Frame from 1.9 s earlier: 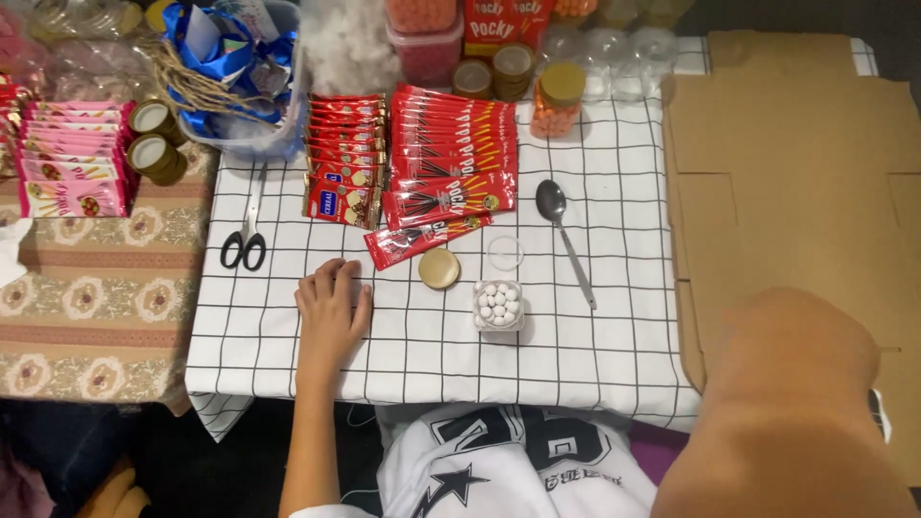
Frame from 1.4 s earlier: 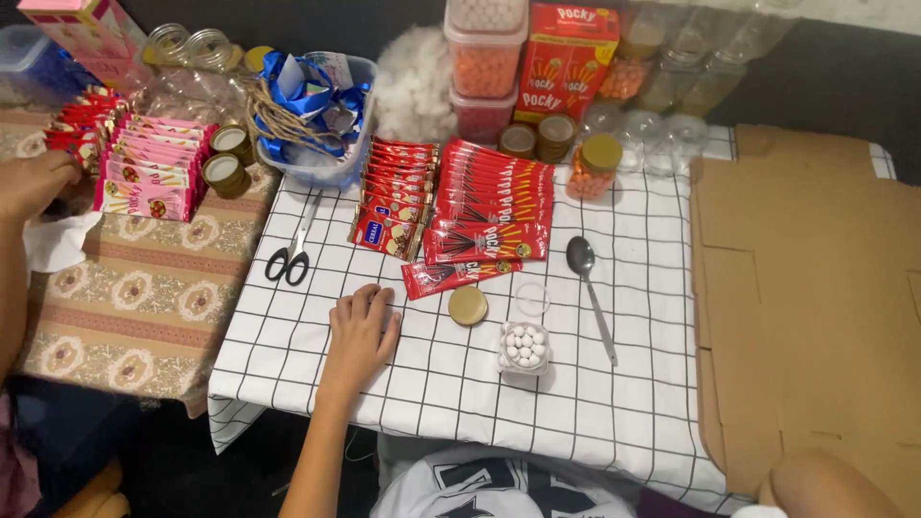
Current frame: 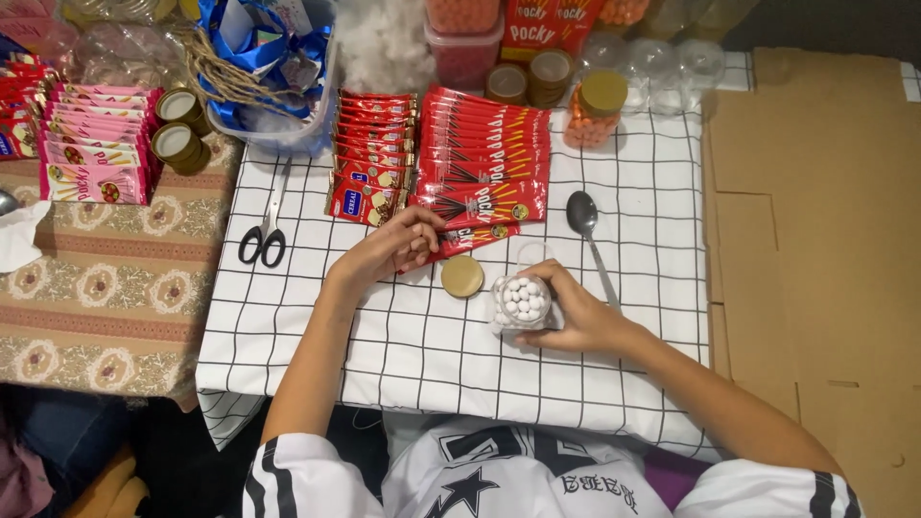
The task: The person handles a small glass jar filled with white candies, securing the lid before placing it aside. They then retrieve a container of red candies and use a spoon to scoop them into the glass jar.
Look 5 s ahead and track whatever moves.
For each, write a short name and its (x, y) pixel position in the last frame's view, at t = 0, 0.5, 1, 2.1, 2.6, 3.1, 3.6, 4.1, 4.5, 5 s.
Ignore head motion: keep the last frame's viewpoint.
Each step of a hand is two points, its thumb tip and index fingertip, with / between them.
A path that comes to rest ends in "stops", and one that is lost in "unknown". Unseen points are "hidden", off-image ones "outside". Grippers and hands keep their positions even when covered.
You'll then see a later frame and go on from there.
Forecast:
small jar of white candies: (521, 302) (519, 301) (519, 301) (518, 302) (520, 304) (524, 301) (527, 311) (527, 317) stops
clear round inner jar lid: (534, 255) (534, 255) (539, 255) (520, 293) (523, 285) (529, 260) (528, 270) (530, 276) stops
left hand: (419, 226)/(442, 222) (422, 230)/(444, 224) (426, 232)/(446, 227) (502, 328)/(510, 296) (499, 337)/(514, 275) (522, 350)/(518, 261) (528, 353)/(516, 268) (531, 359)/(518, 273) (532, 360)/(524, 276) (525, 351)/(524, 275)
right hand: (522, 340)/(520, 275) (561, 336)/(559, 238) (546, 272)/(550, 267) (519, 340)/(538, 312) (526, 334)/(543, 299) (531, 372)/(536, 267) (524, 355)/(538, 270) (524, 358)/(540, 280) (529, 356)/(540, 281) (533, 368)/(548, 255)

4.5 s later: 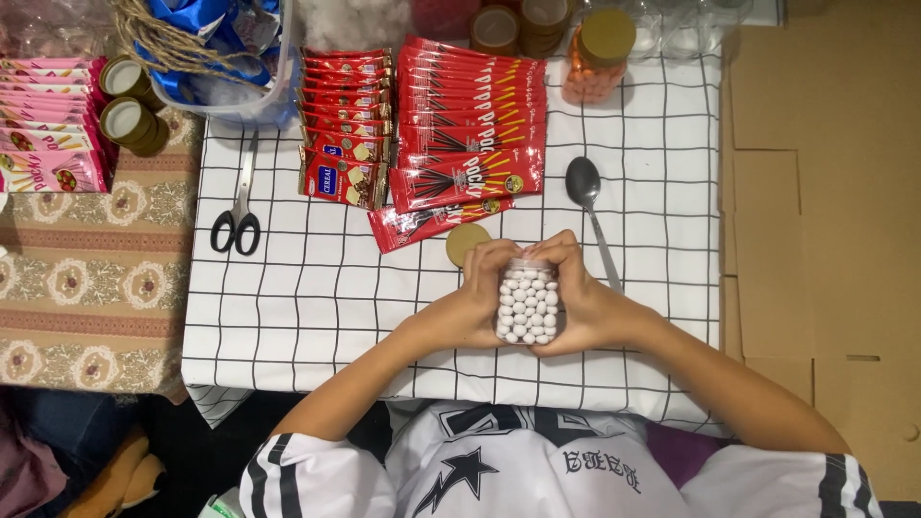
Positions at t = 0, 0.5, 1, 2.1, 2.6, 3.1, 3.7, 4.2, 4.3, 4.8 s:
clear round inner jar lid: (528, 263) (529, 261) (532, 268) (529, 259) (525, 251) (522, 241) (526, 260) stops
left hand: (529, 346)/(518, 257) (521, 339)/(517, 260) (531, 351)/(511, 266) (526, 332)/(519, 261) (531, 336)/(507, 250) (528, 328)/(506, 239) (530, 339)/(518, 255) (535, 345)/(519, 263) stops
right hand: (525, 343)/(535, 264) (529, 357)/(543, 238) (531, 370)/(538, 249) (538, 349)/(538, 264) (534, 345)/(533, 240) (540, 333)/(536, 233) (538, 344)/(543, 248) (540, 344)/(546, 260) (542, 335)/(543, 262) (536, 346)/(548, 250)

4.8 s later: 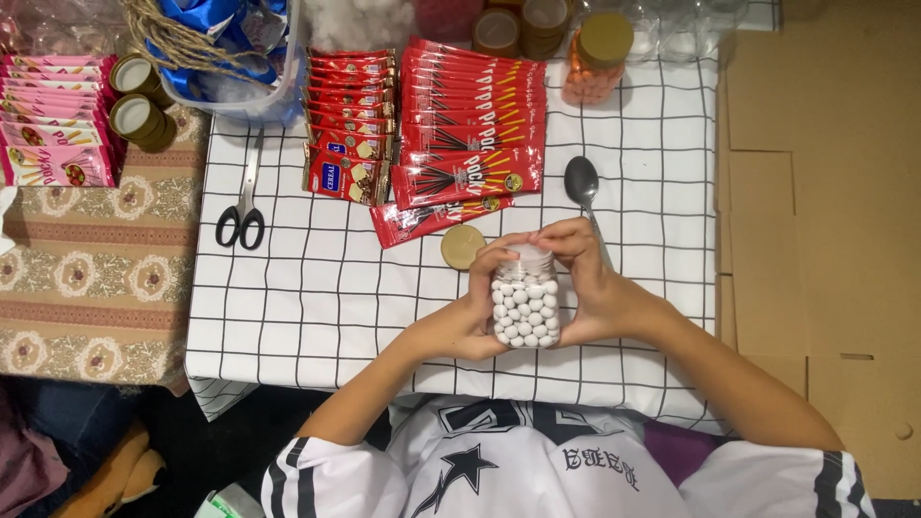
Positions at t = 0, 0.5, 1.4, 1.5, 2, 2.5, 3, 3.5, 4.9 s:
small jar of white candies: (525, 304) (527, 309) (517, 267) (517, 278) (511, 335) (487, 278) (498, 237) (502, 246) (500, 236)
clear round inner jar lid: (525, 256) (528, 266) (527, 238) (527, 250) (535, 314) (513, 249) hidden hidden hidden
gold jar lid: (462, 246) (462, 246) (462, 246) (462, 246) (455, 250) (542, 218) (541, 226) (545, 238) (536, 233)
left hand: (531, 341)/(519, 256) (525, 349)/(519, 261) (517, 309)/(527, 234) (509, 320)/(522, 244) (483, 371)/(533, 310) (468, 291)/(490, 249) (475, 245)/(490, 208) (480, 253)/(503, 214) (473, 222)/(501, 215)
right hand: (534, 341)/(545, 246) (536, 348)/(549, 258) (545, 305)/(540, 245) (548, 284)/(537, 247) (476, 278)/(432, 247) (545, 237)/(527, 189) (535, 261)/(531, 207) (541, 254)/(541, 217) (531, 249)/(526, 197)

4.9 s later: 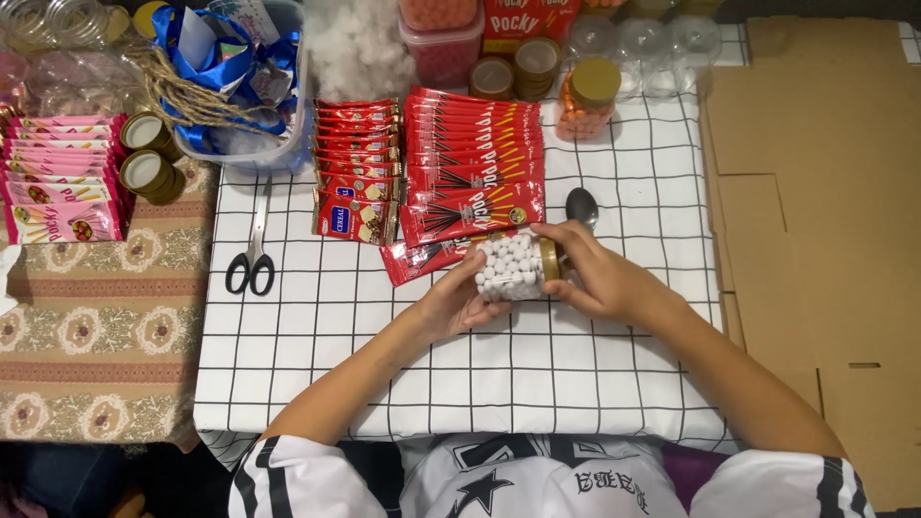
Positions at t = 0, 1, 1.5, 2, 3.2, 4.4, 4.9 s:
small jar of white candies: (512, 268) (512, 270) (513, 270) (520, 271) (637, 113) (640, 98) (640, 98)
gold jar lid: (548, 263) (549, 258) (551, 259) (559, 259) (651, 84) stops
left hand: (485, 255)/(510, 247) (507, 294)/(501, 249) (511, 305)/(498, 243) (514, 322)/(500, 243) (510, 298)/(507, 261) (453, 235)/(471, 222) (450, 234)/(464, 223)
right hand: (546, 279)/(536, 229) (548, 271)/(535, 236) (538, 279)/(531, 234) (544, 294)/(537, 234) (631, 118)/(661, 54) unknown

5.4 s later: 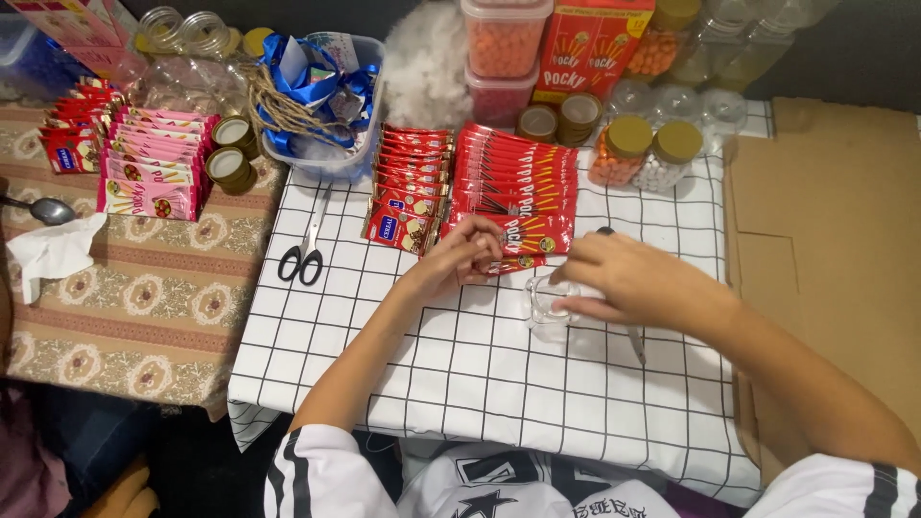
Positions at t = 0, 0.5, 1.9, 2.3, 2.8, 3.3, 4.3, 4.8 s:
plastic container of orange candies: (505, 40) (505, 40) (504, 40) (505, 42) (501, 26) (480, 3) outside (497, 47)
plastic container of red candies: (499, 99) (499, 99) (499, 99) (499, 99) (499, 99) (497, 82) (527, 65) (622, 131)
translucent square container lid: hidden hidden hidden hidden (503, 70) (502, 60) (531, 45) (634, 119)
left hand: (487, 244)/(500, 230) (500, 63)/outside (512, 25)/outside (510, 31)/outside (505, 1)/outside outside outside (496, 20)/outside
right hand: (557, 305)/(565, 280) (564, 144)/(560, 136) (536, 103)/(525, 82) (530, 104)/(526, 82) (534, 101)/(529, 75) (515, 86)/(521, 75) (553, 94)/(570, 77) (663, 174)/(674, 153)

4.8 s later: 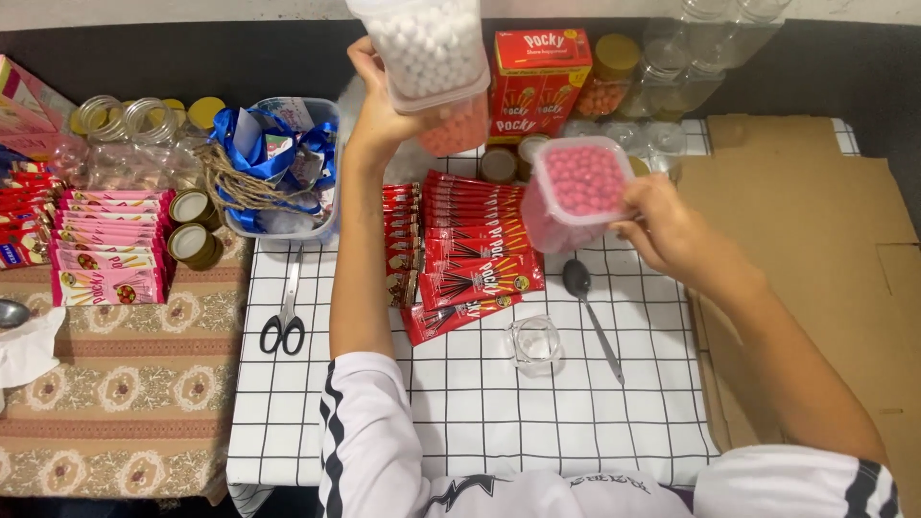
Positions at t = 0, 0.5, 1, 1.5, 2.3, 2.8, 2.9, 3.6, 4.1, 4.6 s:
plastic container of white candies: (427, 43) (435, 59) (457, 55) (451, 59) (451, 76) (451, 89) stops
plastic container of orange candies: (450, 124) (450, 146) (457, 148) (457, 137) (455, 149) stops
plastic container of red candies: (576, 193) (654, 257) (633, 260) (633, 260) (633, 260) (633, 260) (654, 259) (573, 285) (446, 383) (443, 402)
translucent square container lid: (584, 177) (663, 248) (658, 254) (658, 254) (658, 254) (658, 254) (658, 249) (588, 270) (448, 378) (444, 401)
left hand: (447, 106)/(385, 46) (453, 132)/(399, 88) (462, 138)/(410, 91) (467, 133)/(413, 81) (449, 150)/(413, 84) (435, 175)/(411, 110) (433, 196)/(412, 132) (530, 336)/(511, 237) (446, 431)/(408, 344) (457, 435)/(415, 350)
right hand: (616, 225)/(623, 205) (682, 297)/(696, 285) (591, 183)/(596, 133) (490, 90)/(475, 40) (491, 93)/(491, 76) (603, 234)/(600, 166) (633, 284)/(625, 199) (576, 342)/(553, 211) (451, 421)/(402, 343) (435, 430)/(390, 371)

